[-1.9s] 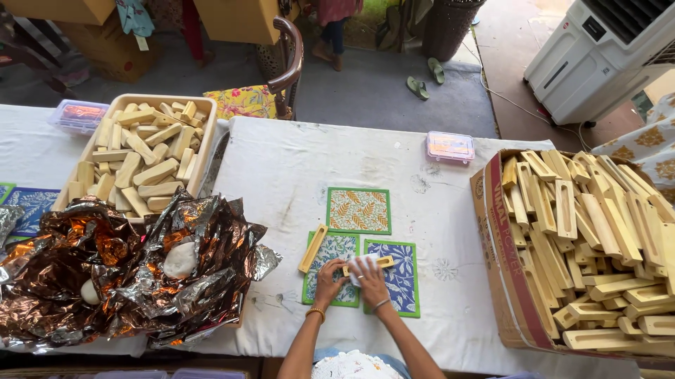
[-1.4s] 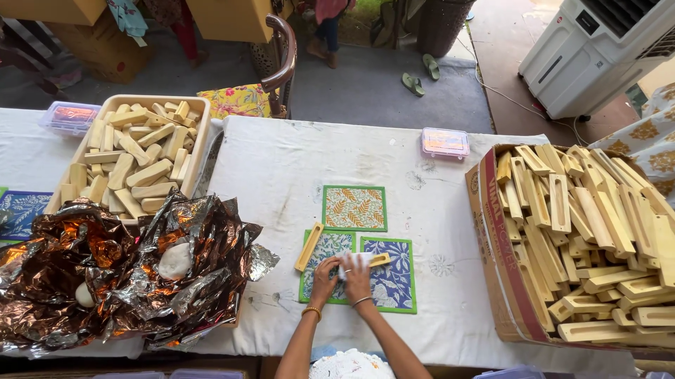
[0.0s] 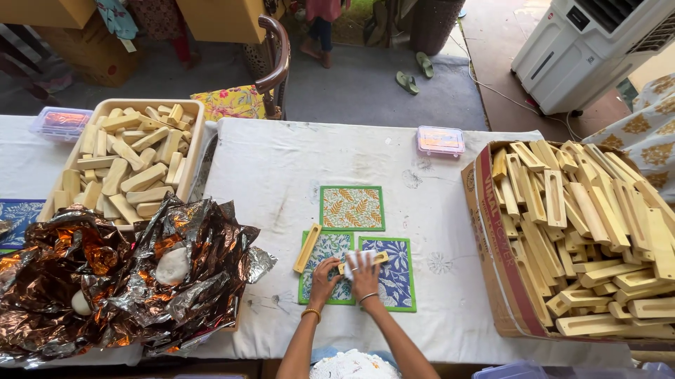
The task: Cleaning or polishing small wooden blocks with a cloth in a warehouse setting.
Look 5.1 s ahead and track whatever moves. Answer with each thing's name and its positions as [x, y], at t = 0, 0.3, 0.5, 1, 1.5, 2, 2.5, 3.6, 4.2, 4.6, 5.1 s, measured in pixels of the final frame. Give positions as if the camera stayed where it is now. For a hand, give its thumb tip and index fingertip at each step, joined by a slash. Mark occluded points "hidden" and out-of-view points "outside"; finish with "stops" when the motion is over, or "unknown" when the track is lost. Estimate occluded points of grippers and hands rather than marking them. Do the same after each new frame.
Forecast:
white cloth: [359, 262] [363, 264] [378, 258] [373, 257] [368, 260] [355, 267] [360, 263] [374, 257] [356, 262] [369, 256] [377, 250]
left hand: [342, 277]/[340, 263] [342, 277]/[340, 262] [343, 277]/[341, 257] [345, 268]/[345, 263] [346, 269]/[345, 265] [345, 271]/[344, 266] [345, 272]/[344, 265] [339, 269]/[338, 262] [338, 269]/[337, 260] [340, 273]/[338, 258] [337, 265]/[333, 251]
right hand: [356, 275]/[348, 253] [363, 278]/[350, 255] [379, 275]/[366, 248] [370, 267]/[364, 247] [371, 272]/[356, 252] [359, 279]/[343, 258] [357, 274]/[351, 252] [375, 269]/[365, 247] [356, 277]/[344, 254] [362, 270]/[357, 247] [374, 267]/[367, 241]

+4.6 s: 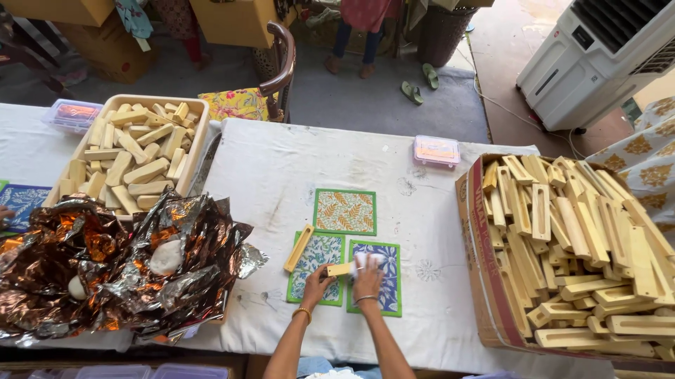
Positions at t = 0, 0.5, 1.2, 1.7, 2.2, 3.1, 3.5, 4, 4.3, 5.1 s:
white cloth: [366, 262] [374, 257] [361, 263] [337, 267] [348, 263] [337, 267] [361, 263] [372, 264] [362, 262] [359, 265]
left hand: [335, 277]/[334, 263] [333, 269]/[330, 255] [334, 274]/[333, 263] [329, 278]/[327, 260] [328, 268]/[327, 258] [326, 266]/[328, 262] [334, 275]/[331, 261] [335, 272]/[333, 263] [337, 267]/[335, 260] [332, 274]/[331, 263]
right hand: [358, 276]/[354, 253] [370, 273]/[365, 247] [356, 276]/[347, 253] [340, 281]/[328, 259] [346, 277]/[341, 254] [342, 281]/[329, 257] [357, 277]/[353, 253] [371, 277]/[361, 253] [354, 275]/[353, 253] [358, 278]/[351, 257]

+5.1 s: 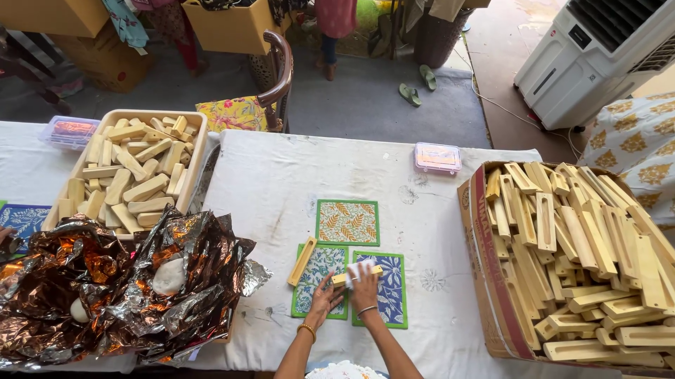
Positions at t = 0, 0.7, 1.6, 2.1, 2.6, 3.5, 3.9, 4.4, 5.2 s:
white cloth: [360, 273] [376, 272] [343, 281] [366, 272] [381, 273] [380, 273] [361, 269] [391, 263] [387, 259]
left hand: [333, 282]/[332, 271] [338, 285]/[341, 277] [335, 278]/[341, 279] [334, 278]/[342, 279] [338, 280]/[342, 280] [360, 290]/[357, 291] [348, 274]/[353, 292] [364, 275]/[368, 284] [364, 275]/[368, 287]
right hand: [359, 286]/[351, 264] [373, 287]/[369, 262] [346, 291]/[337, 271] [363, 285]/[358, 263] [377, 288]/[368, 264] [374, 282]/[374, 263] [349, 284]/[352, 271] [390, 253]/[385, 257] [392, 251]/[384, 250]

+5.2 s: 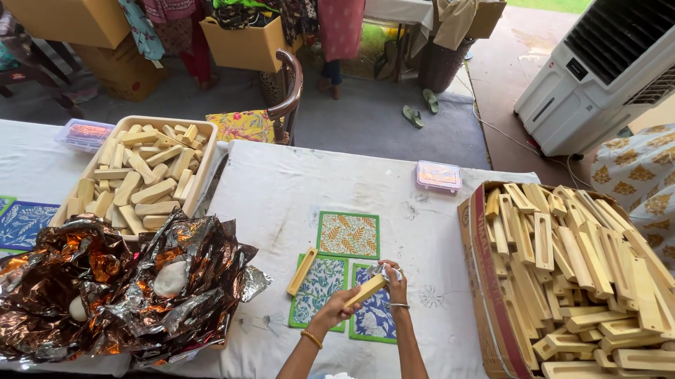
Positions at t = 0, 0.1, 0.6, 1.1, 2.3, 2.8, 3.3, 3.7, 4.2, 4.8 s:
slotted wooden block: [364, 292] [365, 292] [361, 292] [362, 294] [361, 274] [358, 270] [339, 265] [340, 267] [319, 266] [316, 270]
white cloth: [384, 273] [383, 273] [375, 275] [379, 278] [355, 278] [356, 281] [382, 270] [362, 284] [356, 286] [350, 317]
left hand: [360, 288]/[364, 300] [361, 287]/[365, 297] [355, 289]/[359, 300] [359, 294]/[359, 298] [354, 286]/[353, 281] [350, 298]/[344, 271] [348, 284]/[344, 278] [344, 279]/[345, 284] [340, 282]/[335, 280] [337, 285]/[331, 284]
right hand: [389, 265]/[381, 264] [388, 266]/[380, 263] [387, 268]/[377, 266] [385, 272]/[377, 272] [370, 279]/[364, 276] [359, 280]/[360, 271] [396, 273]/[389, 267] [360, 282]/[366, 266] [374, 278]/[378, 267] [346, 318]/[345, 309]

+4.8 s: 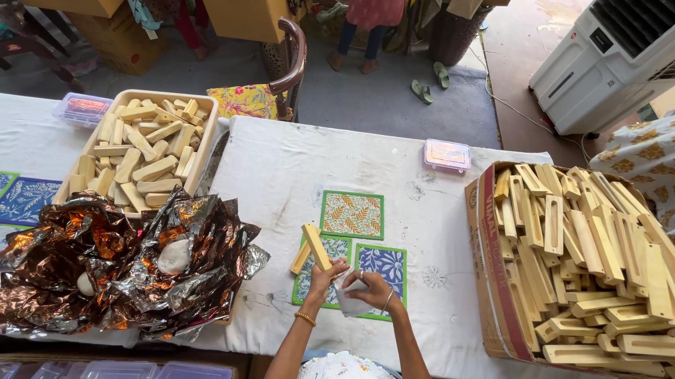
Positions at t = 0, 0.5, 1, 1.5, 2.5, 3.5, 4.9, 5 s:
slotted wooden block: [317, 247] [321, 249] [318, 248] [315, 252] [328, 265] [342, 267] [368, 271] [369, 268]
white cloth: [351, 294] [360, 286] [355, 298] [353, 273] [359, 271] [358, 274] [369, 277] [375, 267]
left hand: [339, 263]/[332, 262] [347, 265]/[337, 260] [346, 268]/[334, 259] [341, 267]/[336, 264] [341, 271]/[345, 276] [349, 290]/[341, 283] [356, 292]/[359, 277] [358, 292]/[362, 275]
right hand: [347, 295]/[346, 286] [358, 271]/[364, 260] [357, 290]/[356, 269] [358, 303]/[355, 295] [365, 264]/[368, 259] [358, 271]/[368, 255] [363, 262]/[358, 265] [369, 257]/[368, 259]

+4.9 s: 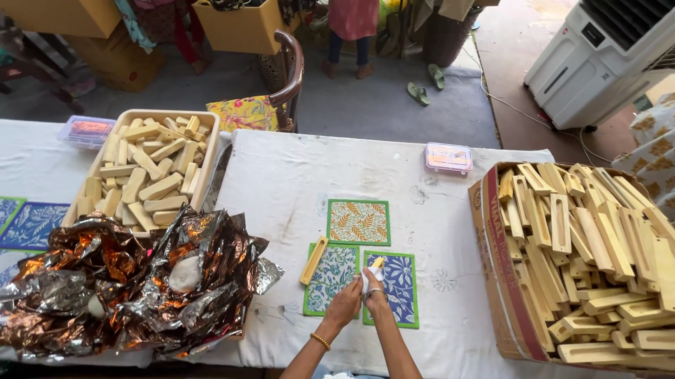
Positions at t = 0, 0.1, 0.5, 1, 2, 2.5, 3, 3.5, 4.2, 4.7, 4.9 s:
white cloth: [371, 280] [377, 270] [375, 275] [389, 267] [366, 269] [386, 267] [385, 271] [370, 275] [372, 275] [367, 277] [388, 272]
left hand: [359, 296]/[361, 281] [361, 295]/[363, 278] [364, 293]/[365, 275] [370, 297]/[361, 285] [353, 275]/[361, 295] [364, 292]/[348, 285] [358, 285]/[356, 304] [353, 276]/[362, 293] [361, 296]/[354, 281] [362, 294]/[353, 284] [362, 301]/[353, 292]
right hand: [365, 265]/[360, 268] [370, 260]/[369, 263] [369, 263]/[368, 267] [392, 252]/[384, 256] [358, 260]/[356, 267] [384, 251]/[383, 256] [380, 250]/[382, 257] [369, 256]/[367, 257] [371, 254]/[368, 261] [368, 255]/[366, 263] [386, 252]/[385, 258]

